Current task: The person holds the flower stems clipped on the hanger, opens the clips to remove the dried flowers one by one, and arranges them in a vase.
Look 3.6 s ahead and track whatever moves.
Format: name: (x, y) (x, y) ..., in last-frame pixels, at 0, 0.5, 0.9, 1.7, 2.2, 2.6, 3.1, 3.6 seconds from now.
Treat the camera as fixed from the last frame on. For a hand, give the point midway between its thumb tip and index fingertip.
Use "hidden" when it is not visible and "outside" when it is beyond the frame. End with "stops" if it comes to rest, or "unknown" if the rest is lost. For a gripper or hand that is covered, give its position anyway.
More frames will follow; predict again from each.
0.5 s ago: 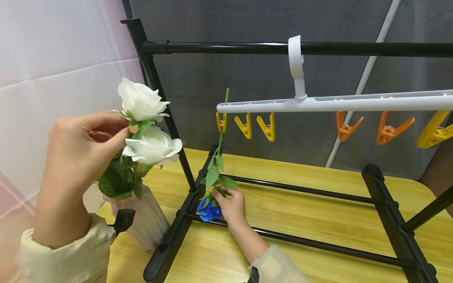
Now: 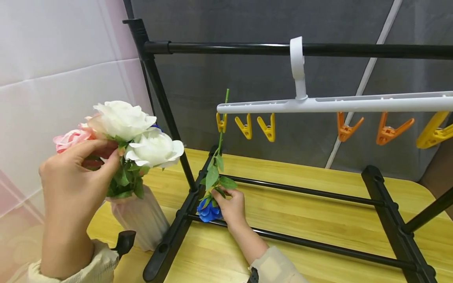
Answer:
white rose: (122, 126) (119, 127) (114, 123) stops

